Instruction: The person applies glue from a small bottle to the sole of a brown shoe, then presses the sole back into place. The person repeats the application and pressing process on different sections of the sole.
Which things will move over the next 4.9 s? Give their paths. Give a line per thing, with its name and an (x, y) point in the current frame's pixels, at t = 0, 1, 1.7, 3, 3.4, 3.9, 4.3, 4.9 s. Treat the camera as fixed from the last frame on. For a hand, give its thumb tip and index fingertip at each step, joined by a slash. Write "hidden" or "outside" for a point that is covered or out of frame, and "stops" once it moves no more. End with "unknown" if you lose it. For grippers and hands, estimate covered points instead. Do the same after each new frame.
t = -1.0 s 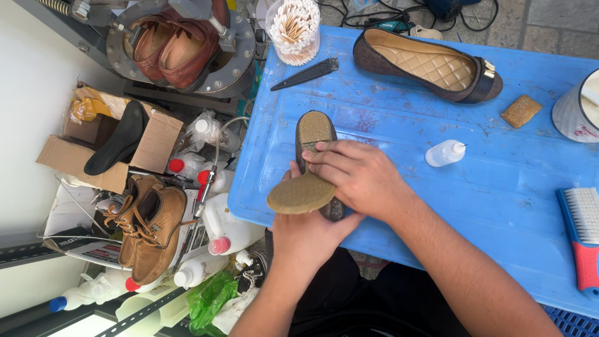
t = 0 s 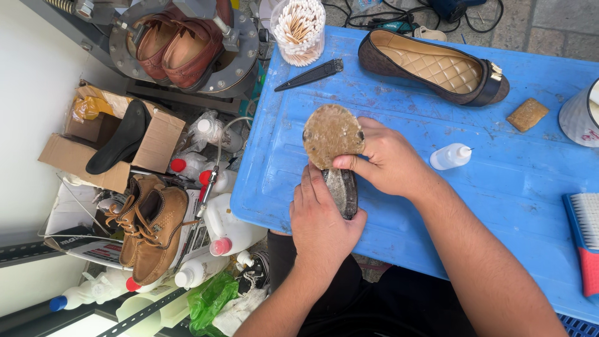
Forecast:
brown shoe with loose tan sole: (335, 170) (325, 165) (333, 168) (341, 157) (340, 154) (339, 162) (344, 162) (379, 169)
left hand: (360, 210)/(313, 164) (349, 207)/(309, 157) (357, 191)/(333, 151) (364, 201)/(317, 152) (363, 199)/(319, 149) (373, 194)/(302, 134) (344, 116)/(343, 103) (404, 175)/(430, 145)
right hand: (335, 168)/(328, 151) (327, 151)/(324, 142) (327, 167)/(316, 147) (329, 122)/(327, 115) (327, 108)/(328, 113) (323, 130)/(332, 121) (334, 173)/(363, 107) (370, 207)/(386, 162)

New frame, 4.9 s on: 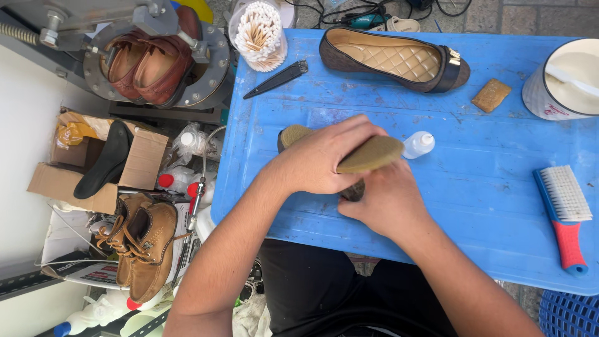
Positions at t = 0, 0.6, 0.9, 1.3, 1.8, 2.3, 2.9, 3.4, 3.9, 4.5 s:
small clear plastic glue bottle: (417, 145) (417, 145) (417, 145) (417, 145) (390, 158) (378, 168) (371, 168) stops
left hand: (366, 170)/(386, 139) (337, 161)/(337, 134) (331, 130)/(326, 132) (330, 133)/(332, 131) (330, 131)/(331, 130) (329, 130)/(325, 131) (329, 129)/(324, 132) (323, 126)/(319, 129) (317, 121)/(316, 127) (323, 128)/(319, 133)
right hand: (343, 205)/(353, 159) (343, 198)/(354, 149) (339, 195)/(360, 139) (412, 160)/(454, 129) (373, 179)/(389, 125) (362, 181)/(375, 155) (357, 179)/(364, 152) (354, 180)/(365, 155) stops

